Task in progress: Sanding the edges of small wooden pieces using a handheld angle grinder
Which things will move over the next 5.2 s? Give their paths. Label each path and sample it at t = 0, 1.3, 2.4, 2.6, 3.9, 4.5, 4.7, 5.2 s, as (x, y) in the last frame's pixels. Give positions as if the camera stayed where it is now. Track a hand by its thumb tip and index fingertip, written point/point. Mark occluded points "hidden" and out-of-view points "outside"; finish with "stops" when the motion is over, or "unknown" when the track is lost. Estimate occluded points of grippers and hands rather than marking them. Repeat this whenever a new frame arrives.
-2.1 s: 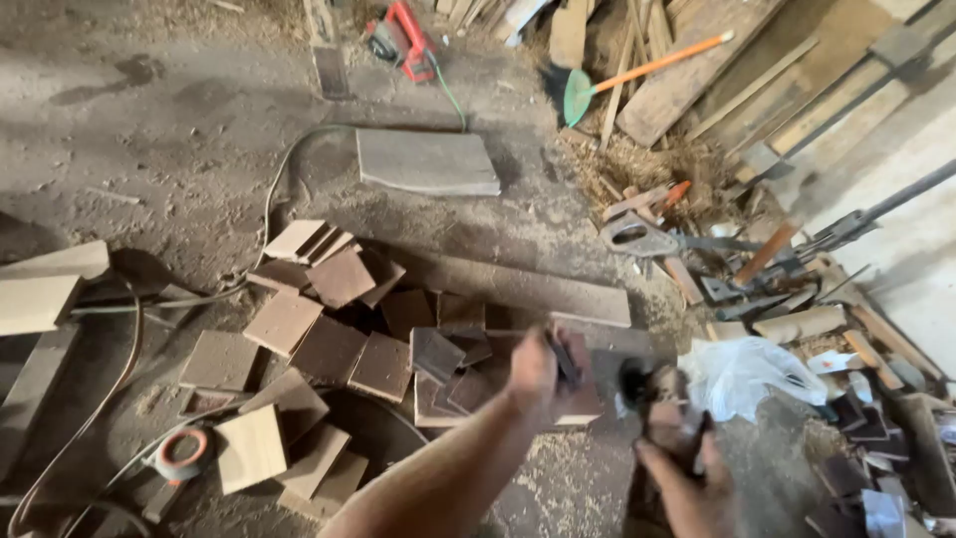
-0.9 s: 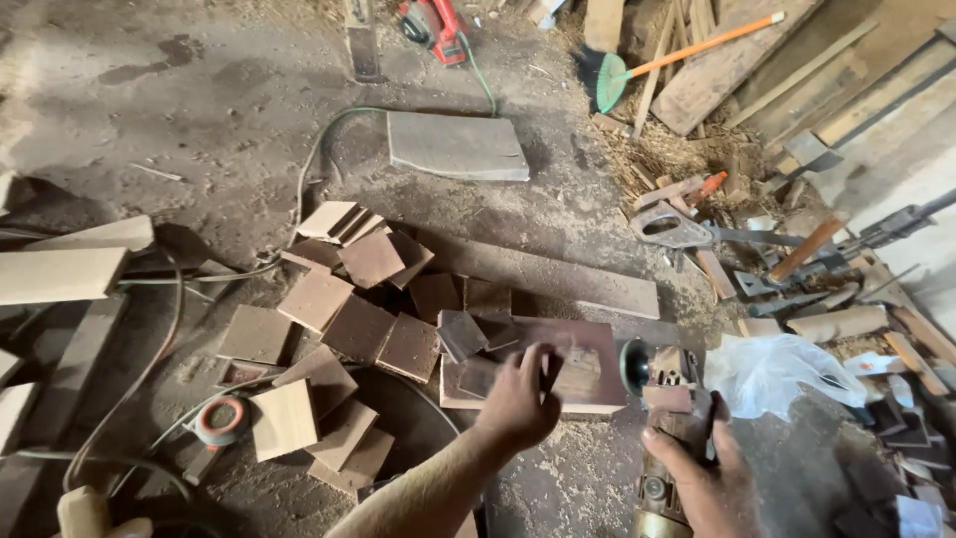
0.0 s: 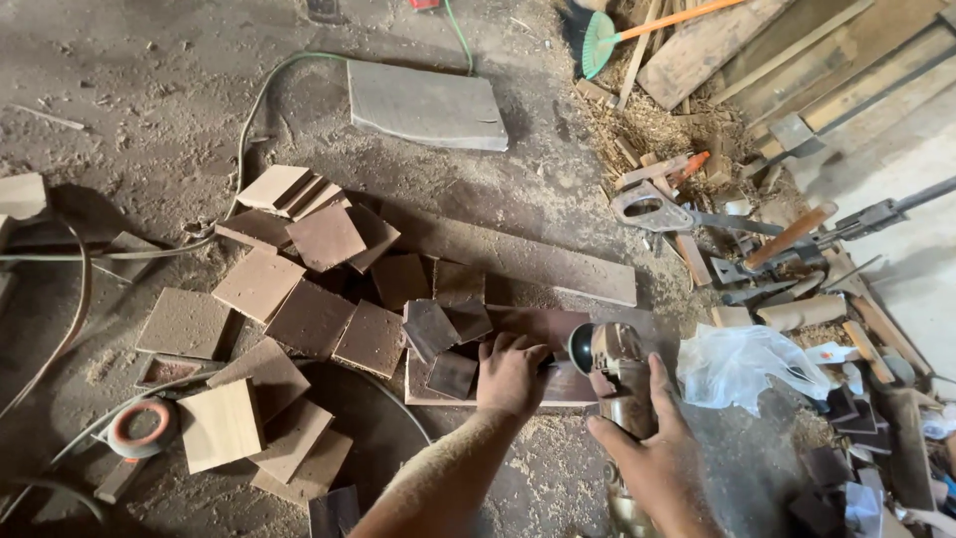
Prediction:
handheld angle grinder: (623, 392) (643, 386) (616, 379) (608, 378) (611, 381) (651, 382) (649, 389) (624, 379)
right hand: (596, 427)/(660, 359) (617, 412)/(681, 349) (591, 416)/(651, 342) (584, 420)/(639, 341) (586, 419)/(644, 345) (626, 412)/(687, 350) (624, 421)/(685, 362) (598, 412)/(657, 344)

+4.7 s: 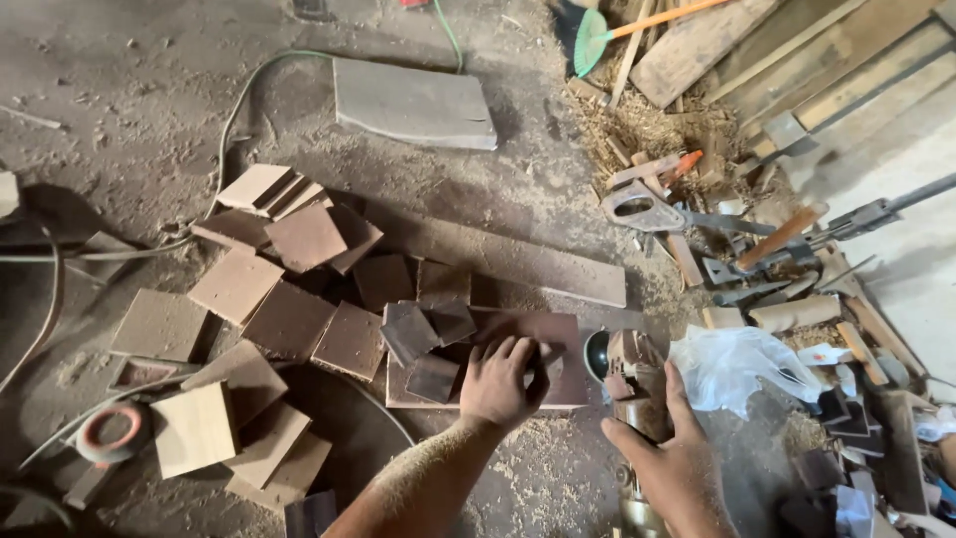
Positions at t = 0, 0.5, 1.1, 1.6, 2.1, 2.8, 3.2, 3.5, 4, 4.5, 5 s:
handheld angle grinder: (638, 396) (612, 385) (591, 386) (598, 385) (635, 385) (632, 387) (627, 387) (614, 387) (596, 385) stops
right hand: (611, 429)/(675, 368) (586, 420)/(647, 350) (567, 431)/(619, 351) (574, 418)/(632, 342) (611, 414)/(673, 344) (604, 427)/(669, 356) (600, 424)/(661, 352) (588, 423)/(648, 349) (572, 428)/(628, 348) (571, 425)/(626, 345) (577, 423)/(636, 343)

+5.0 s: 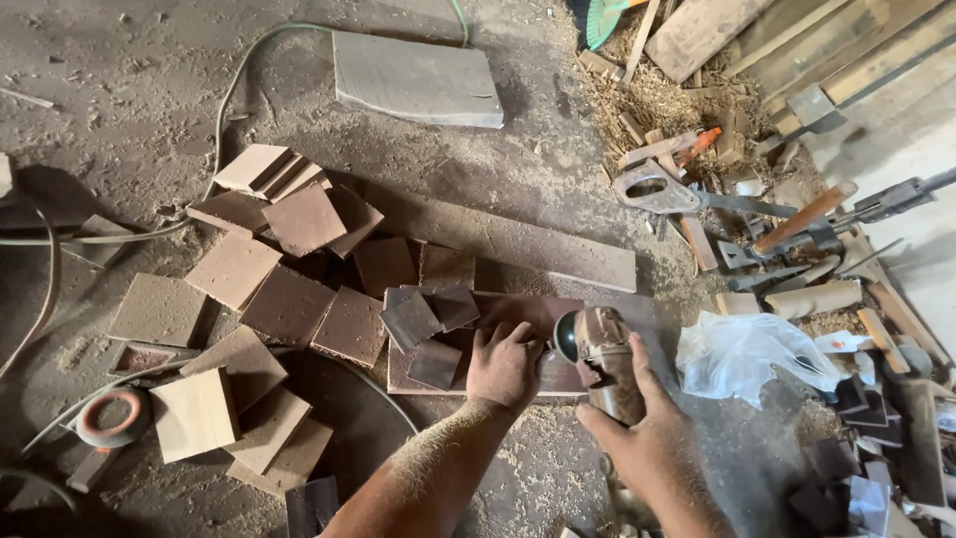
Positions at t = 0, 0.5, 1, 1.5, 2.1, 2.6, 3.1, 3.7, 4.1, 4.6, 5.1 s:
handheld angle grinder: (609, 374) (611, 372) (652, 374) (602, 371) (654, 393) (638, 389) (610, 364) (587, 355) stops
left hand: (545, 356)/(537, 350) (547, 353)/(538, 350) (547, 354)/(541, 345) (546, 354)/(540, 349) (529, 365)/(547, 319) (562, 355)/(540, 322) (543, 359)/(546, 344) stops
right hand: (583, 412)/(646, 331) (584, 411)/(647, 330) (623, 405)/(693, 334) (574, 405)/(639, 332) (625, 423)/(691, 366) (610, 418)/(678, 364) (582, 385)/(651, 330) (561, 376)/(626, 315) (557, 371)/(619, 309) (555, 376)/(624, 315) (559, 377)/(626, 316)

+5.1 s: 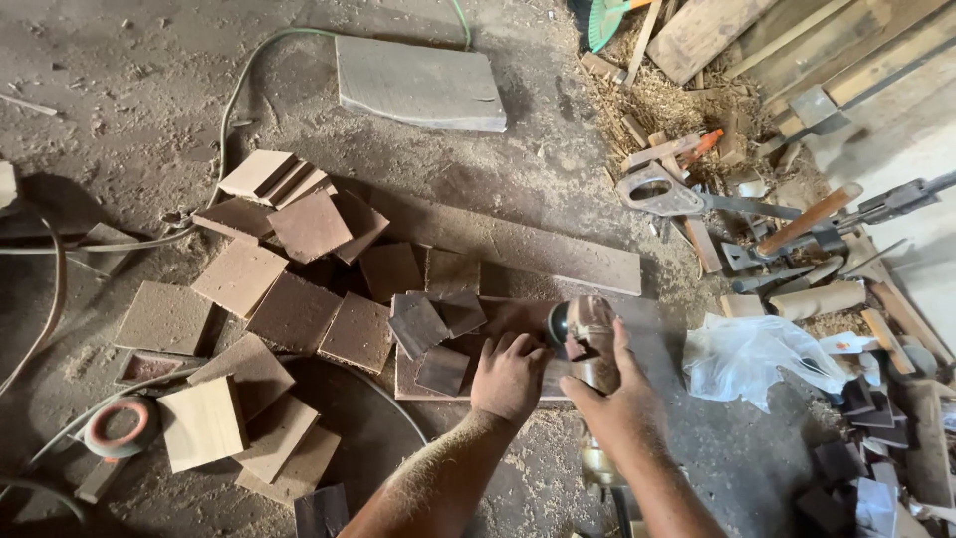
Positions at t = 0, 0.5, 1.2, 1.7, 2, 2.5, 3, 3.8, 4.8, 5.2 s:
handheld angle grinder: (593, 360) (602, 367) (586, 361) (618, 370) (654, 386) (640, 390) (634, 389) (616, 381) (604, 371) (589, 366)
left hand: (542, 362)/(545, 351) (545, 362)/(546, 354) (545, 364)/(542, 357) (543, 365)/(545, 355) (549, 368)/(546, 356) (560, 374)/(557, 350) (570, 388)/(552, 348) (550, 405)/(564, 365) (534, 418)/(560, 377) (536, 418)/(560, 379)
right hand: (564, 381)/(631, 319) (575, 393)/(638, 330) (560, 388)/(619, 317) (590, 394)/(651, 334) (623, 407)/(698, 355) (609, 414)/(681, 361) (603, 411)/(677, 361) (588, 403)/(656, 347) (578, 397)/(638, 332) (566, 395)/(624, 325)

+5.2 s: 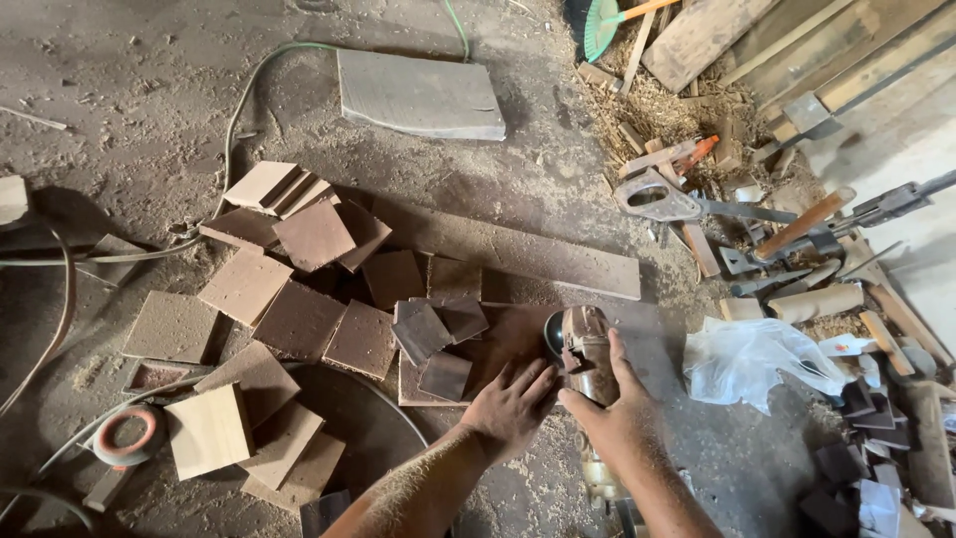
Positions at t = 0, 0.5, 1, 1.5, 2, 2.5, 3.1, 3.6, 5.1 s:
handheld angle grinder: (589, 369) (598, 368) (581, 363) (601, 377) (608, 373) (620, 380) (622, 366) (619, 362) (568, 371)
small dark wooden square: (550, 356) (556, 356) (547, 356) (556, 354) (560, 353) (562, 351) (549, 343) (541, 349) (531, 364)
left hand: (538, 421)/(560, 382) (543, 426)/(559, 381) (542, 429)/(555, 389) (541, 434)/(559, 386) (539, 436)/(558, 382) (548, 432)/(562, 375) (553, 435)/(561, 385) (549, 402)/(543, 371) (522, 420)/(534, 390)
right hand: (566, 398)/(622, 328) (574, 392)/(630, 326) (558, 390)/(614, 322) (577, 404)/(633, 339) (581, 392)/(642, 334) (594, 402)/(656, 345) (595, 385)/(666, 331) (591, 391)/(650, 321) (547, 402)/(599, 330)

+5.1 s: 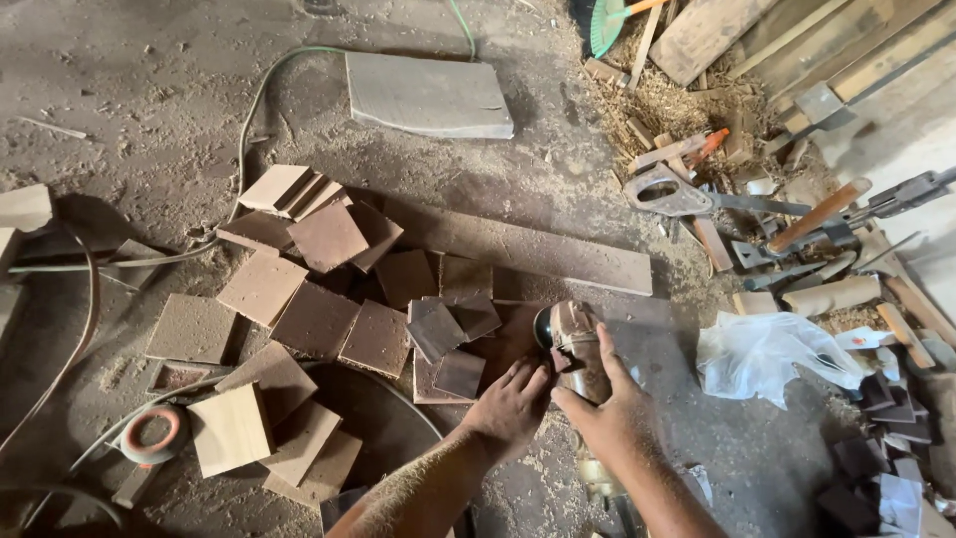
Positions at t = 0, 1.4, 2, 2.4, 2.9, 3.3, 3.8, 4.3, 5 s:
handheld angle grinder: (580, 365) (660, 390) (616, 382) (606, 375) (588, 368) (620, 380) (596, 379) (622, 371) (656, 396)
small dark wooden square: (542, 359) (572, 353) (562, 356) (558, 354) (548, 357) (561, 356) (553, 357) (563, 349) (569, 353)
left hand: (533, 414)/(545, 385) (563, 376)/(572, 350) (560, 429)/(556, 368) (561, 431)/(559, 368) (558, 430)/(557, 370) (553, 436)/(556, 372) (551, 432)/(554, 367) (558, 433)/(559, 372) (575, 365)/(565, 330)
right hand: (559, 396)/(610, 324) (632, 418)/(703, 361) (590, 409)/(650, 345) (585, 405)/(639, 340) (569, 402)/(618, 333) (595, 402)/(655, 340) (572, 403)/(633, 341) (596, 388)/(654, 330) (629, 425)/(696, 367)

